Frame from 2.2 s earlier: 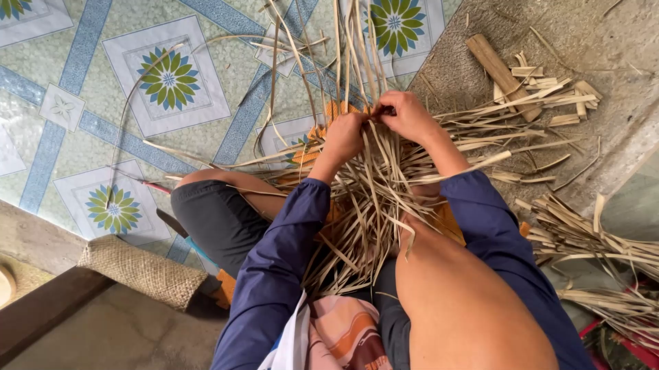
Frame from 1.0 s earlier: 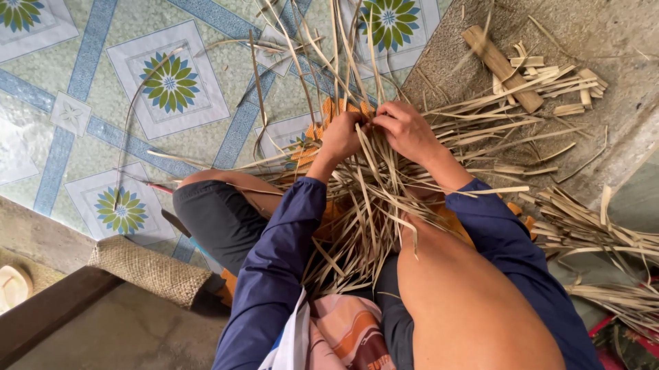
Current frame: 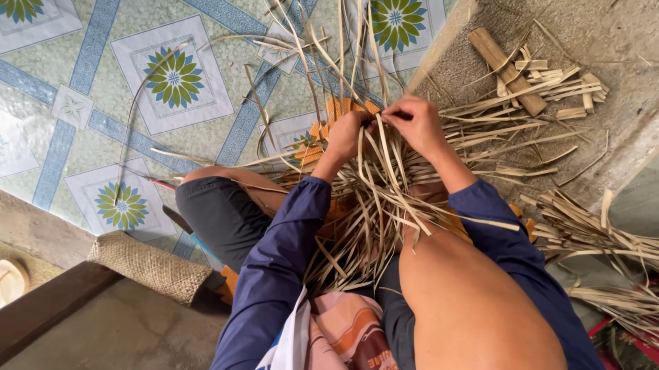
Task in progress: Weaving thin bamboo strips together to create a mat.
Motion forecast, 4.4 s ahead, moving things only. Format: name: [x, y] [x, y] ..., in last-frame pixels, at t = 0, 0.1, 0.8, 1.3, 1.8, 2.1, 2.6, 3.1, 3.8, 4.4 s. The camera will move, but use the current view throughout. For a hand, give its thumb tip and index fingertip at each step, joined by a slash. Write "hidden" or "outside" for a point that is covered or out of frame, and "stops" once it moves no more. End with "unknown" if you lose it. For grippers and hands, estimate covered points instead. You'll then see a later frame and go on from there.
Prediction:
left hand: [375, 124]/[375, 125] [375, 125]/[375, 125] [379, 130]/[377, 131] [381, 130]/[382, 123] [389, 125]/[387, 127] [389, 128]/[389, 125] [387, 126]/[387, 123] [392, 127]/[389, 126] [387, 131]/[388, 125] [386, 125]/[382, 124]
right hand: [382, 118]/[383, 114] [385, 133]/[386, 133] [394, 130]/[390, 130] [388, 118]/[389, 95] [399, 139]/[389, 129] [397, 129]/[389, 125] [391, 116]/[391, 107] [406, 135]/[395, 122] [388, 131]/[380, 107] unknown

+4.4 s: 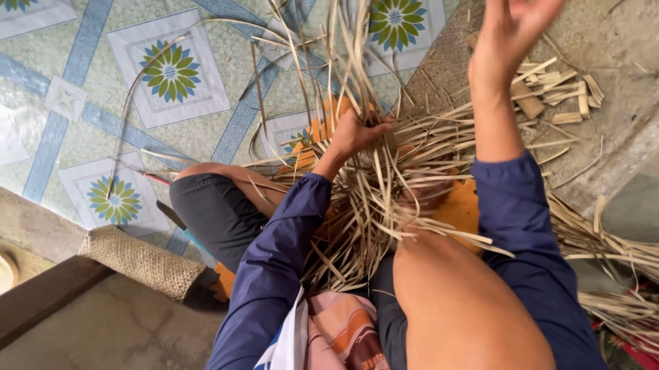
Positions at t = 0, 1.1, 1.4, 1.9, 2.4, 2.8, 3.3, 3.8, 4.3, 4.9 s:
partly woven mat of bamboo strips: [383, 164] [353, 169] [357, 168] [360, 167] [360, 166] [359, 166] [362, 169] [371, 168] [372, 178] [362, 173]
left hand: [388, 128]/[384, 126] [313, 140]/[310, 135] [332, 142]/[330, 139] [327, 135]/[333, 122] [351, 125]/[341, 104] [354, 125]/[351, 120] [346, 133]/[345, 130] [351, 136]/[350, 138] [352, 169]/[355, 155] [346, 112]/[336, 103]

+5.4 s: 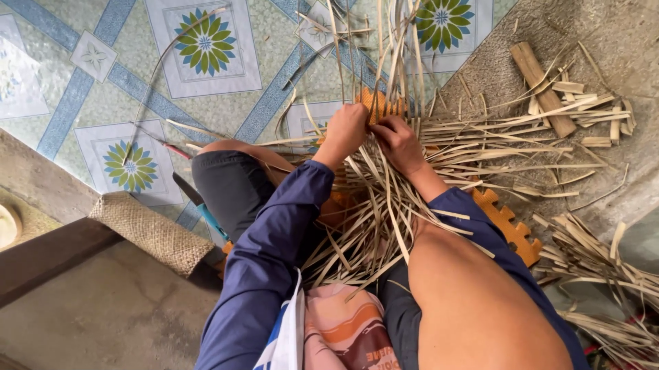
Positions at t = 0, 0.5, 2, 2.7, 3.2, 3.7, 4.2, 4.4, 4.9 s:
left hand: [366, 128]/[361, 124] [364, 119]/[366, 120] [361, 129]/[350, 124] [363, 123]/[361, 120] [365, 121]/[364, 117] [367, 123]/[364, 111] [357, 125]/[352, 115] [356, 123]/[355, 111] [355, 123]/[352, 117]
right hand: [376, 126]/[372, 126] [377, 125]/[374, 123] [369, 137]/[365, 117] [368, 120]/[367, 117] [373, 127]/[365, 129] [375, 100]/[377, 105] [361, 127]/[361, 120] [359, 126]/[361, 118] [365, 129]/[361, 124]

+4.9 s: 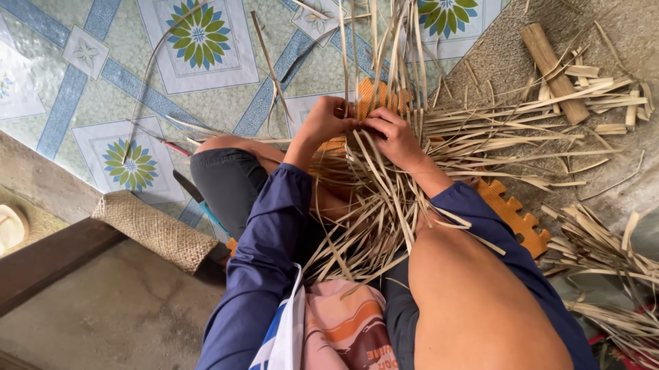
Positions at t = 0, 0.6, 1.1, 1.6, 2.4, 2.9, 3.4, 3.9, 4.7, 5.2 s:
left hand: [356, 122]/[353, 116] [358, 124]/[357, 117] [362, 124]/[361, 119] [361, 119]/[357, 121] [353, 125]/[349, 115] [351, 121]/[352, 117] [352, 123]/[356, 118] [352, 126]/[358, 121] [356, 120]/[355, 111] [384, 94]/[381, 94]
right hand: [366, 128]/[361, 123] [358, 129]/[360, 115] [364, 82]/[366, 84] [357, 130]/[364, 124] [362, 119]/[358, 116] [364, 120]/[359, 118] [363, 119]/[360, 117] [364, 121]/[362, 119] [351, 134]/[361, 125] [351, 146]/[352, 142]

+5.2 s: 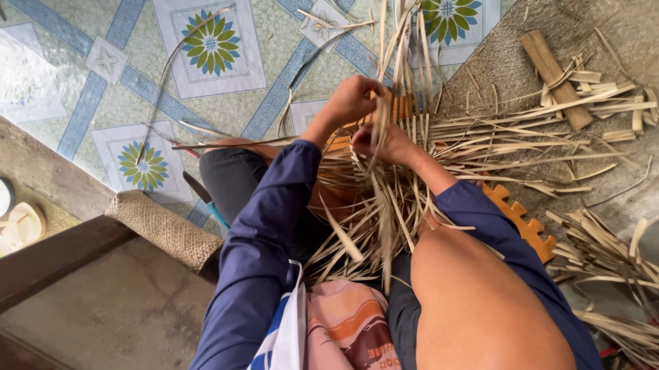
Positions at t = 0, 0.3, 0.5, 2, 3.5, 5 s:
left hand: [386, 99]/[383, 99] [352, 50]/[331, 33] [331, 152]/[324, 145] [347, 128]/[340, 128] [341, 177]/[337, 173] [350, 162]/[335, 142]
right hand: [354, 150]/[355, 146] [349, 153]/[357, 143] [359, 145]/[352, 131] [354, 128]/[365, 129] [352, 171]/[350, 144] [350, 162]/[352, 142]

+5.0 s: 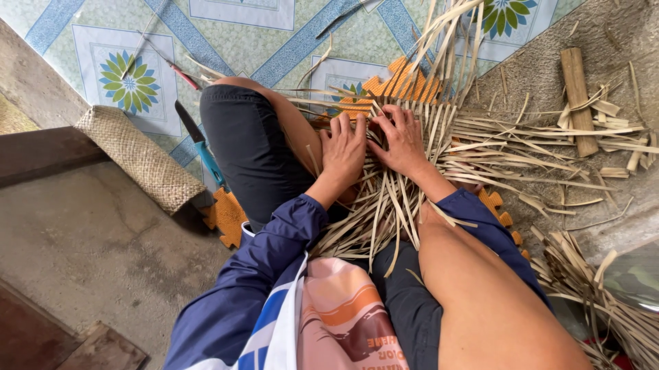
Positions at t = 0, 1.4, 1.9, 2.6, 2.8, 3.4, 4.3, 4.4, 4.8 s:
partly woven mat of bamboo strips: [402, 151] [398, 145] [400, 149] [399, 147] [399, 148] [403, 146] [422, 149] [420, 151] [409, 148]
left hand: [366, 142]/[357, 117] [361, 98]/[360, 95] [354, 132]/[355, 129] [352, 151]/[356, 136] [352, 146]/[351, 143] [355, 144]/[353, 140] [349, 122]/[364, 80] [346, 124]/[362, 77] [343, 117]/[342, 112]
right hand: [366, 142]/[374, 121] [407, 139]/[411, 132] [373, 151]/[368, 148] [370, 165]/[374, 157] [369, 167]/[375, 158] [371, 153]/[365, 136] [398, 130]/[397, 127] [411, 127]/[410, 122] [453, 137]/[459, 124]

